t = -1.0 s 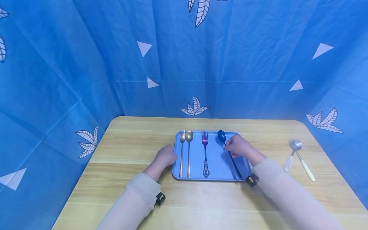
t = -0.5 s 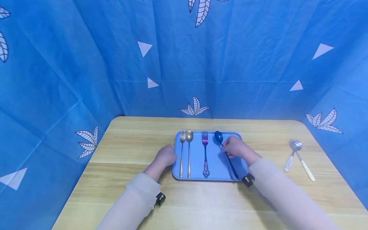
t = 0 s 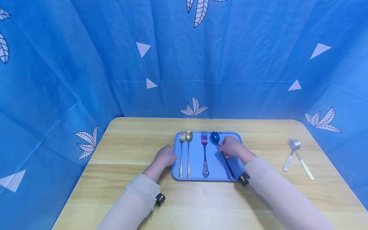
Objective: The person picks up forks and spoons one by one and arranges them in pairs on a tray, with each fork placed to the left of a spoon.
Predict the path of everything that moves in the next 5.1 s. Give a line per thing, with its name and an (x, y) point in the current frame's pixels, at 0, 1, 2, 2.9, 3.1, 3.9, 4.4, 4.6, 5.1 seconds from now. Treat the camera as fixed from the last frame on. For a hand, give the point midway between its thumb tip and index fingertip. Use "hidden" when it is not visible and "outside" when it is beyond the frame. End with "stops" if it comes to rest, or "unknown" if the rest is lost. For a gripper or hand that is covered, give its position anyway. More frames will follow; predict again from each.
dark blue metal spoon: (223, 153) (218, 154) (216, 155) stops

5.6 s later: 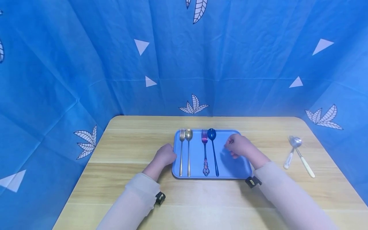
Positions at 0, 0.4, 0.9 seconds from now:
right hand: (225, 147) (231, 145) (246, 143)

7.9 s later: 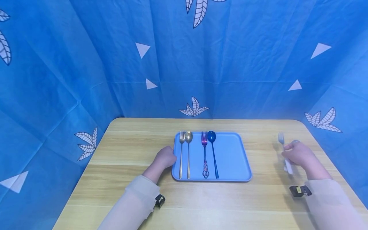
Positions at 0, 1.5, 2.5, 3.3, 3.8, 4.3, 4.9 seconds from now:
white-handled fork: hidden (268, 154) (259, 155) (253, 155) (248, 156) (243, 155) (238, 156)

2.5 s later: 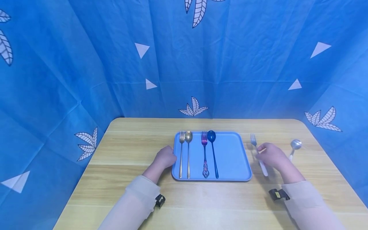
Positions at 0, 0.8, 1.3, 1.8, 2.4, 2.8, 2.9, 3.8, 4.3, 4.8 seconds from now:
white-handled fork: (259, 155) (253, 155) (248, 155) (243, 155) (238, 156) (235, 156) (235, 156) (233, 156) stops
right hand: (256, 154) (250, 155) (246, 155) (241, 155) (236, 156) (234, 156) (234, 156) (232, 156) stops

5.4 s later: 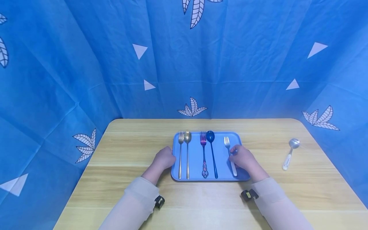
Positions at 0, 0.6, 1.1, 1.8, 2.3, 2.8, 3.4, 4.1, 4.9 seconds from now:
right hand: (229, 156) (229, 157) (229, 157) (229, 156) (230, 156) (235, 155) (243, 152) (261, 145) (275, 147)

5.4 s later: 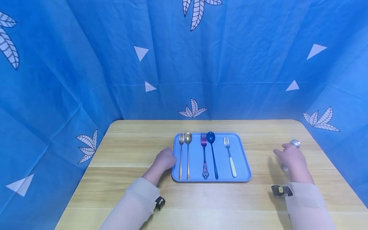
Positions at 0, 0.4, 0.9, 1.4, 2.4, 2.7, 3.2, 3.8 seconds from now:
right hand: (280, 148) (282, 150) (286, 151) (285, 158) (286, 161) (286, 161) (284, 161) (283, 162)

